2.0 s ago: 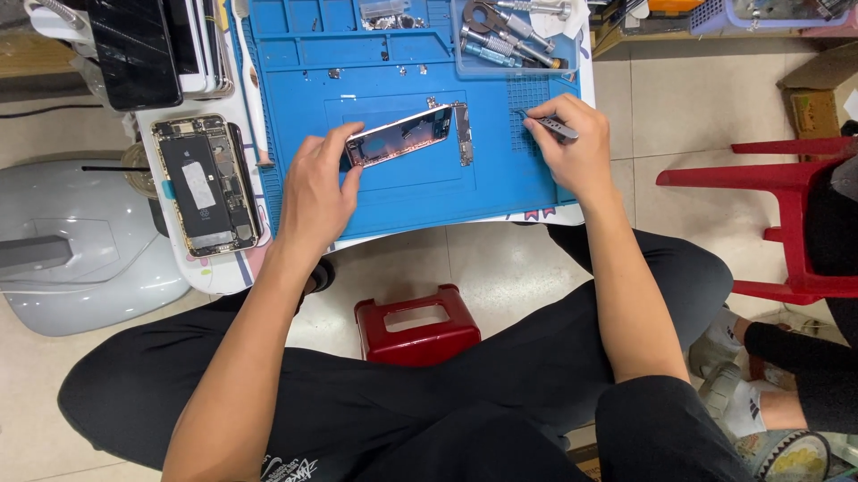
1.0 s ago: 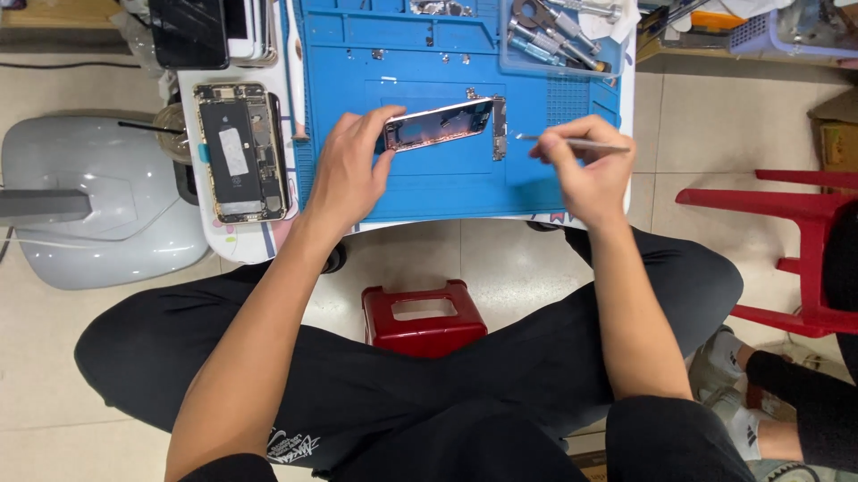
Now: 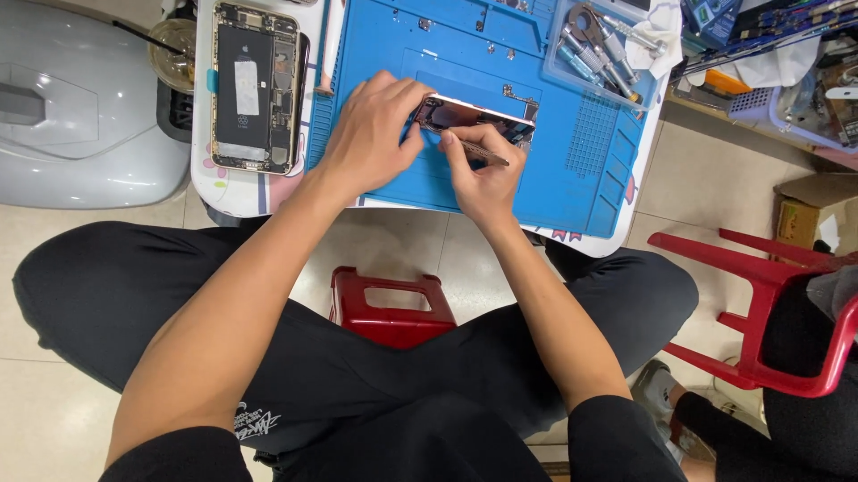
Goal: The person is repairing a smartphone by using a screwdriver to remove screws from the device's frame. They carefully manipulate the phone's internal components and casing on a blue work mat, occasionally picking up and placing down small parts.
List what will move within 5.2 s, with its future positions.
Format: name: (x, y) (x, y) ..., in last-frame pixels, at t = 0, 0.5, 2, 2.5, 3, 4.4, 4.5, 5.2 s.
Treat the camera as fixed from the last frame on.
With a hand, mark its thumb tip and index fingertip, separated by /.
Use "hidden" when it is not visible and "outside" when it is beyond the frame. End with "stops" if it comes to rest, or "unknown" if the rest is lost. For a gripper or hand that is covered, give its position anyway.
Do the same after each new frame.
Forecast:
rose gold phone housing: (475, 119) (475, 120) (477, 119) (476, 124) (469, 128) (454, 123) (452, 118) (444, 119)
metal tweezers: (475, 149) (475, 147) (475, 149) (613, 149) (564, 140) stops
silver precision screwdriver: (618, 54) (618, 54) (618, 54) (618, 54) hidden (489, 103) (484, 100) (473, 105)
right hand: (450, 133)/(448, 139) (447, 132)/(446, 137) (448, 134)/(447, 139) (605, 139)/(603, 118) (548, 166)/(558, 131) (480, 97)/(480, 102) (474, 96)/(474, 104) (463, 99)/(468, 109)

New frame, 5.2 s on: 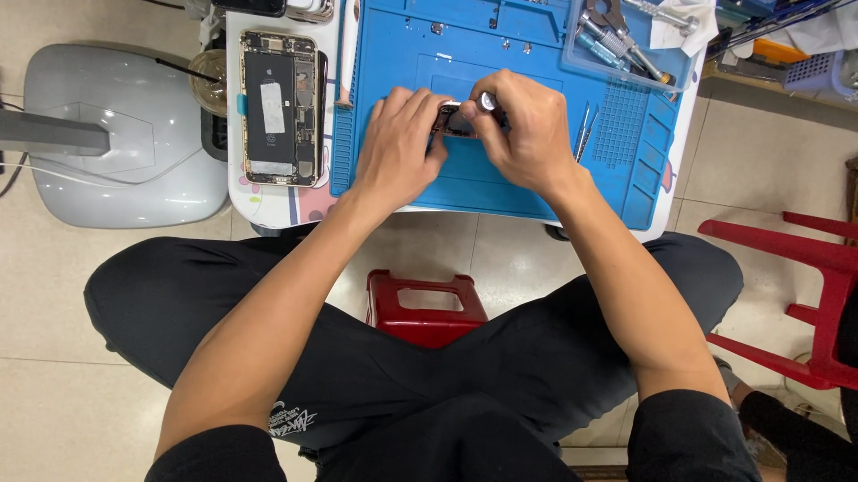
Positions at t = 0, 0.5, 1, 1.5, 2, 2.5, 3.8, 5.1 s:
left hand: (436, 136)/(448, 107) (435, 137)/(450, 108) (437, 136)/(449, 110) (436, 138)/(449, 109) (436, 137)/(449, 107) (430, 133)/(449, 108) (431, 128)/(443, 121) (427, 135)/(435, 124)
right hand: (472, 99)/(479, 108) (471, 98)/(477, 109) (470, 97)/(479, 107) (471, 98)/(481, 108) (470, 97)/(480, 108) (461, 97)/(455, 90) (441, 95)/(439, 98) (443, 92)/(441, 93)

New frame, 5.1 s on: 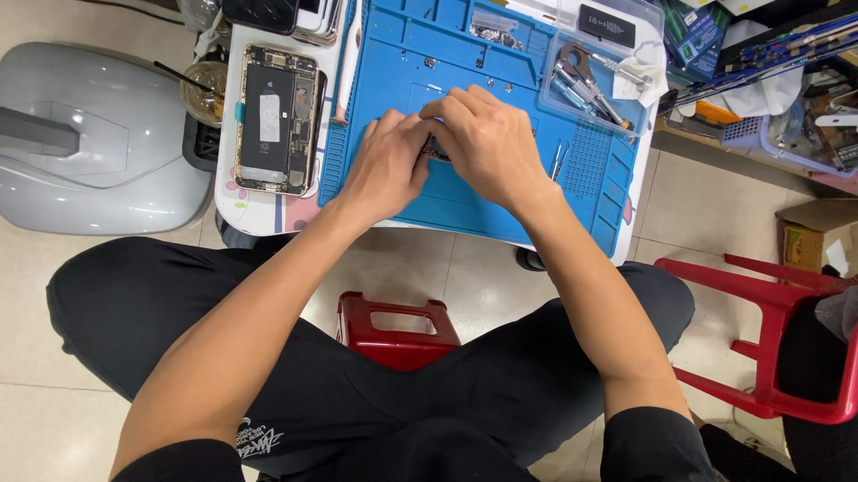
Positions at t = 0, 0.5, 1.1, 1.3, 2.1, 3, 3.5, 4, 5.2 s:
rose gold phone housing: (437, 147) (476, 156) (482, 133) (488, 142) (520, 187) (468, 166) (454, 173) (457, 182) (454, 188)
silver precision screwdriver: hidden (644, 72) (623, 91) (611, 83) stops
left hand: (416, 157)/(424, 148) (430, 154)/(441, 135) (436, 126)/(445, 109) (455, 107)/(457, 97) (510, 147)/(516, 135) (487, 134)/(475, 127) (467, 134)/(456, 130) (471, 143)/(470, 145) (467, 143)/(465, 146)
right hand: (436, 117)/(434, 118) (658, 67)/(646, 64) (627, 93)/(624, 77) (621, 89)/(618, 76) (551, 165)/(543, 150) (498, 157)/(485, 153) (483, 158)/(470, 154) (483, 165)/(471, 163) (481, 166)/(467, 170)

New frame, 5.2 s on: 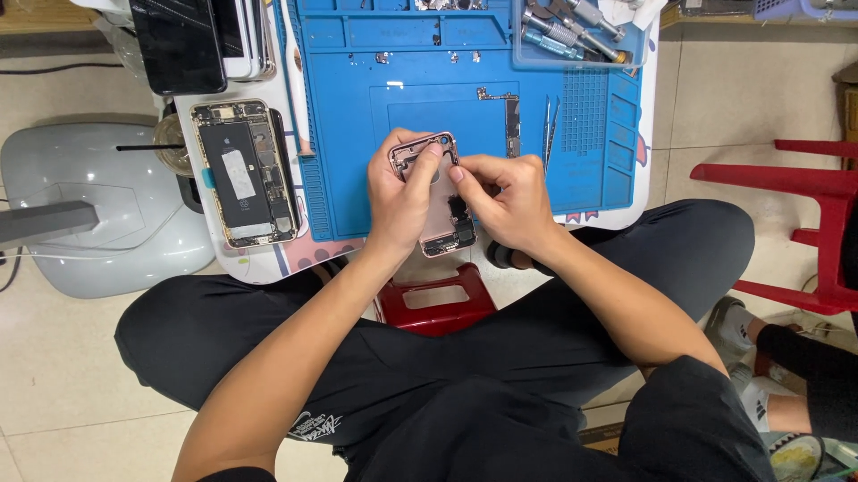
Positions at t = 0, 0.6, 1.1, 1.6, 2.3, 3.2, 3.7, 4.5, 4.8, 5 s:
rose gold phone housing: (436, 195) (450, 189) (456, 184) (453, 171) (458, 171) (440, 133) (447, 139) (458, 136) stops
metal tweezers: (550, 130) (550, 130) (550, 130) (550, 130) (550, 130) (558, 134) (628, 164) (626, 121) stops
left hand: (437, 146)/(436, 149) (452, 137)/(447, 147) (466, 137)/(457, 123) (485, 146)/(467, 135) (484, 156)/(476, 137) (423, 147)/(423, 120) (428, 158)/(444, 132) (434, 157)/(455, 126) stops
right hand: (458, 165)/(445, 172) (474, 162)/(473, 154) (481, 158)/(474, 157) (485, 154)/(477, 149) (498, 153)/(485, 151) (553, 147)/(544, 143) (602, 147)/(610, 139) (601, 102)/(596, 105) stops

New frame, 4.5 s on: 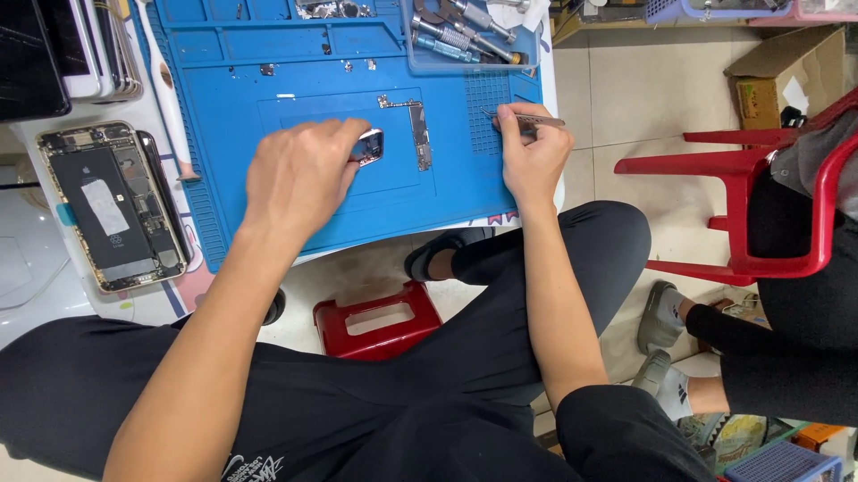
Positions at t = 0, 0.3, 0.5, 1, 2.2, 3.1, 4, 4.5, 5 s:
metal tweezers: (532, 120) (528, 119) (529, 120) (532, 116) (508, 126) (490, 145) (499, 147) stops
right hand: (507, 103)/(504, 107) (507, 105)/(502, 110) (506, 104)/(501, 108) (509, 105)/(501, 109) (481, 120)/(474, 127) (468, 131)/(465, 132) (462, 141)/(461, 145) (474, 131)/(469, 138) (475, 129)/(469, 136)

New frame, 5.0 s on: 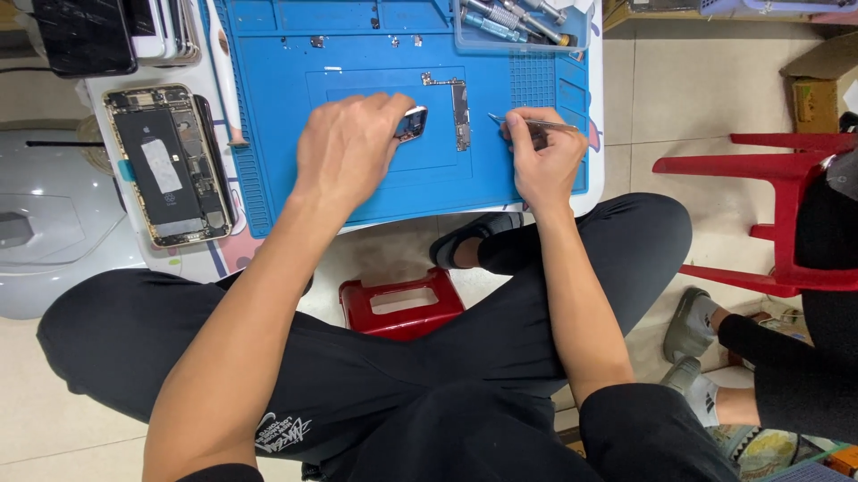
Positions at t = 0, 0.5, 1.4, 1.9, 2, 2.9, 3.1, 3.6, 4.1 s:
metal tweezers: (538, 125) (538, 120) (551, 115) (548, 121) (547, 127) (522, 120) (529, 121) (478, 147) (458, 144)
right hand: (515, 110)/(509, 117) (513, 112)/(506, 122) (527, 105)/(520, 112) (525, 110)/(519, 115) (525, 113)/(521, 115) (508, 111)/(503, 113) (512, 110)/(507, 111) (447, 141)/(442, 147) (431, 134)/(424, 144)

